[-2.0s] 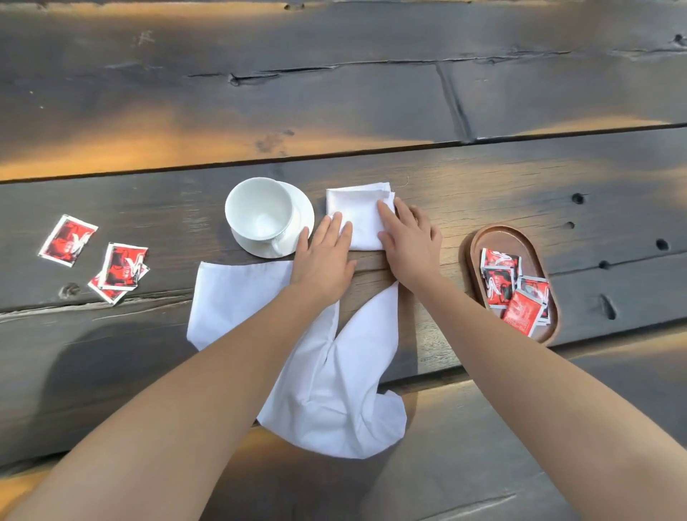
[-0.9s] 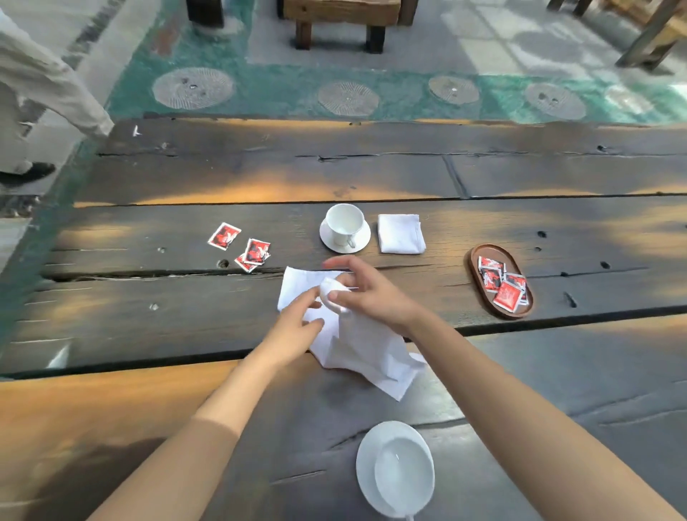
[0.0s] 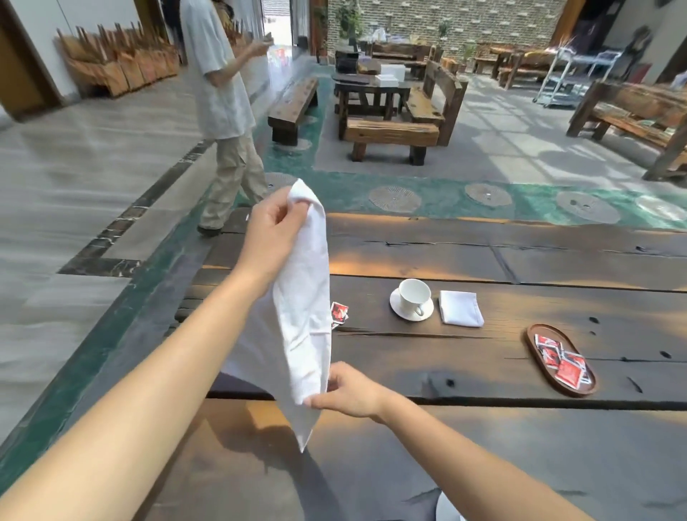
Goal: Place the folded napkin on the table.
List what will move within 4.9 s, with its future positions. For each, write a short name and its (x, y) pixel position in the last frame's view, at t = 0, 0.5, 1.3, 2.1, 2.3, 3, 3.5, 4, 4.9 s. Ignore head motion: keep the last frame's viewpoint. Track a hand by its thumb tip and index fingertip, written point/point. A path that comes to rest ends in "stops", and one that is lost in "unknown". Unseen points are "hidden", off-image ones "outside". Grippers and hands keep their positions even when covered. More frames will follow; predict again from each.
white cloth napkin: (292, 317) (258, 258) (270, 258) (282, 485) (280, 457) (290, 420) (291, 427) (291, 426) (287, 432)
left hand: (302, 206)/(315, 213) (132, 170)/(143, 167) (113, 218)/(118, 220) unknown
right hand: (309, 403)/(308, 400) (387, 263)/(381, 269) (406, 216)/(400, 225) outside (400, 461)/(408, 470) (371, 350)/(372, 357) (366, 356)/(369, 356) (383, 398)/(392, 394) (403, 444)/(398, 441)

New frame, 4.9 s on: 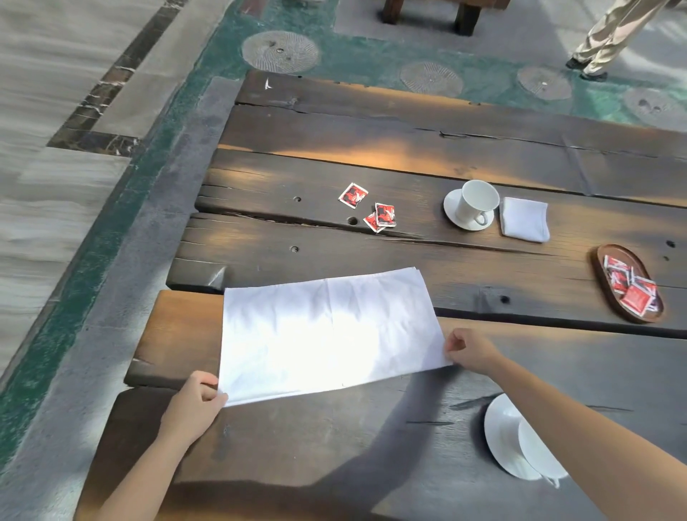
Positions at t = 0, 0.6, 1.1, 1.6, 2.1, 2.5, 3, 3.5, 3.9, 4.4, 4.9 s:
white cloth napkin: (331, 335) (333, 332) (328, 317) (310, 332) (330, 320) (330, 318) (328, 305) (337, 335) (340, 331) (339, 319) (339, 319)
left hand: (227, 394)/(216, 384) (303, 408)/(295, 369) (295, 351)/(279, 320) (323, 405)/(320, 352) (311, 424)/(309, 400) (294, 412)/(295, 405) (294, 342)/(292, 339) (302, 376)/(290, 395) (286, 303)/(294, 304) (291, 270)/(292, 281) (309, 310)/(307, 281)
right hand: (454, 357)/(451, 355) (451, 359)/(432, 352) (407, 403)/(387, 387) (383, 388)/(358, 367) (380, 439)/(371, 407) (383, 421)/(382, 412) (382, 331)/(387, 340) (383, 379)/(393, 378) (388, 300)/(382, 297) (384, 274)/(381, 273) (358, 311)/(360, 283)

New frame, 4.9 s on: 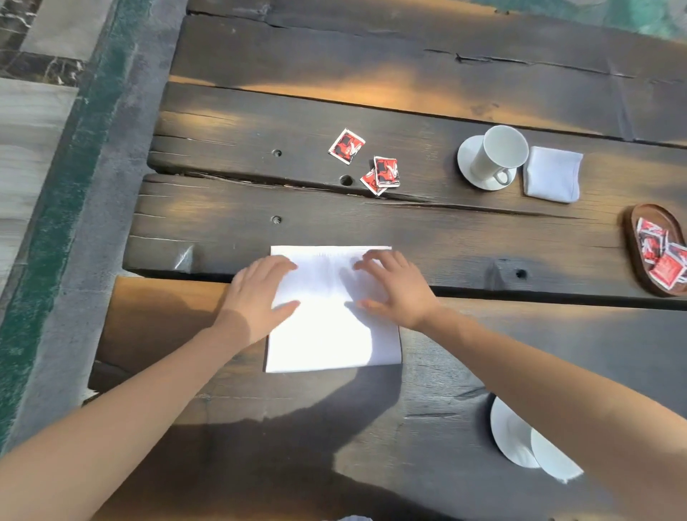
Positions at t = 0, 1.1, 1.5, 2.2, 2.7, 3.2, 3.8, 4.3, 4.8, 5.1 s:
white cloth napkin: (333, 308) (332, 307) (334, 303) (326, 289) (325, 290) (325, 287) (336, 313) (340, 324) (338, 323) (335, 318)
left hand: (297, 299)/(293, 263) (291, 362)/(302, 300) (299, 355)/(309, 305) (286, 359)/(287, 342) (286, 361)/(282, 353) (286, 353)/(286, 348) (283, 321)/(278, 319) (289, 309)/(280, 311) (276, 307)/(272, 310) (272, 303)/(268, 306)
right hand: (355, 299)/(356, 264) (383, 360)/(348, 296) (375, 362)/(351, 293) (389, 339)/(373, 315) (393, 335)/(385, 326) (391, 314)/(387, 310) (387, 299)/(387, 300) (386, 306)/(393, 305) (387, 295)/(396, 307) (382, 294)/(388, 296)

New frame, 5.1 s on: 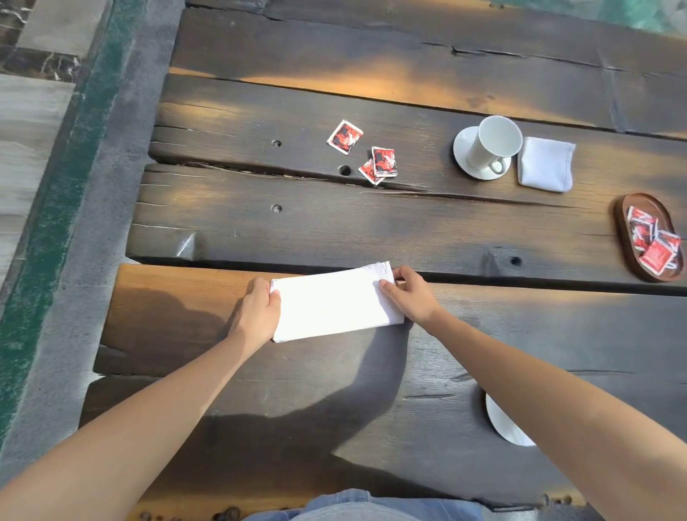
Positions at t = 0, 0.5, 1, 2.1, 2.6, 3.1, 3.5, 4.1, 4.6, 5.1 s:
left hand: (273, 289)/(269, 292) (286, 299)/(270, 288) (310, 320)/(313, 306) (293, 334)/(314, 307) (301, 333)/(305, 326) (295, 317)/(298, 310) (300, 305)/(293, 299) (304, 294)/(287, 313) (295, 294)/(288, 299) (305, 295)/(301, 309)
right hand: (380, 280)/(386, 282) (386, 296)/(396, 288) (369, 321)/(355, 303) (357, 340)/(358, 336) (356, 364)/(356, 338) (350, 369)/(341, 310) (352, 308)/(355, 310) (344, 289)/(345, 301) (347, 283)/(366, 297) (358, 296)/(361, 301)

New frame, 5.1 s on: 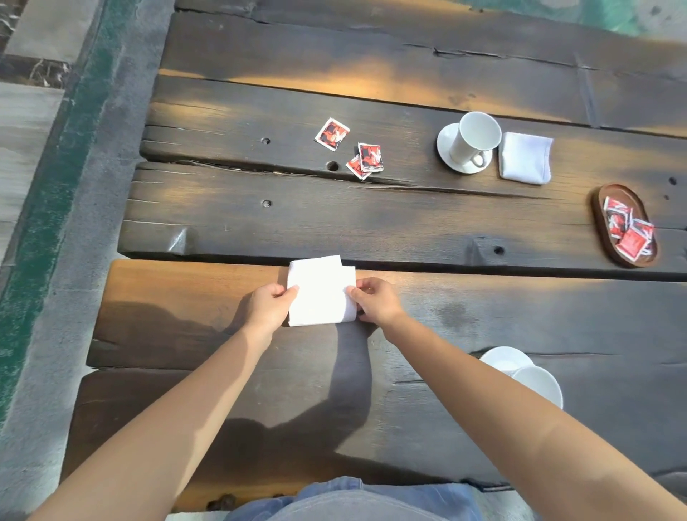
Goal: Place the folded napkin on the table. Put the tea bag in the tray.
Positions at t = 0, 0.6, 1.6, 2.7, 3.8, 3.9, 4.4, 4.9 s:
white cloth napkin: (321, 291) (353, 327) (433, 376) (432, 373) (439, 367) stops
red tea bag packet: (359, 168) (359, 168) (359, 168) (359, 168) (359, 168) (359, 168) (356, 167) (324, 172)
left hand: (295, 286)/(291, 300) (328, 305)/(335, 308) (403, 373)/(406, 360) (418, 401)/(409, 360) (326, 239)/(321, 235) (329, 209)/(325, 207) (348, 166)/(342, 167) (330, 161)/(339, 160)
right hand: (347, 286)/(351, 291) (380, 318)/(374, 317) (467, 387)/(458, 355) (454, 401)/(431, 366) (392, 240)/(397, 245) (386, 205)/(391, 211) (373, 156)/(381, 140) (367, 151)/(371, 148)

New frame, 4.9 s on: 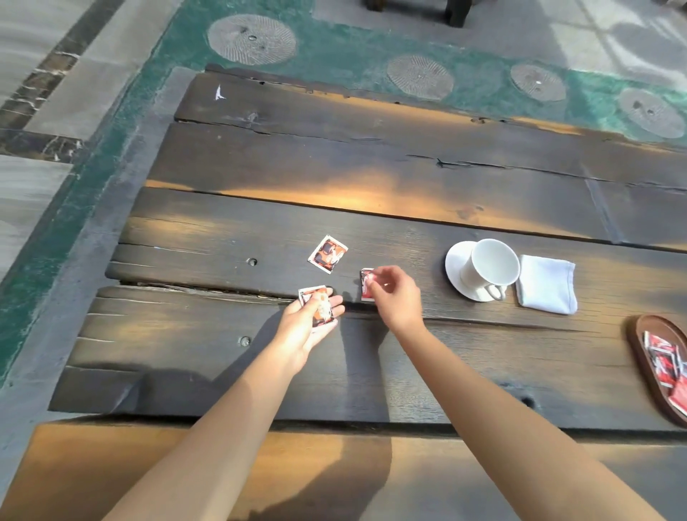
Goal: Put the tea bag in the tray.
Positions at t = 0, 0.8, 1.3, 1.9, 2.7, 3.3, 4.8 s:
red tea bag packet: (327, 254) (327, 254) (341, 265) (398, 483) outside outside (684, 351)
red tea bag packet: (369, 285) (325, 311) (305, 304) (349, 459) outside outside (663, 346)
left hand: (323, 296)/(334, 291) (318, 295)/(330, 292) (304, 300)/(311, 290) (347, 451)/(370, 451) outside outside (666, 344)/(666, 341)
right hand: (366, 281)/(371, 275) (336, 270)/(332, 271) (342, 268)/(346, 260) (396, 460)/(400, 475) outside outside (681, 342)/outside

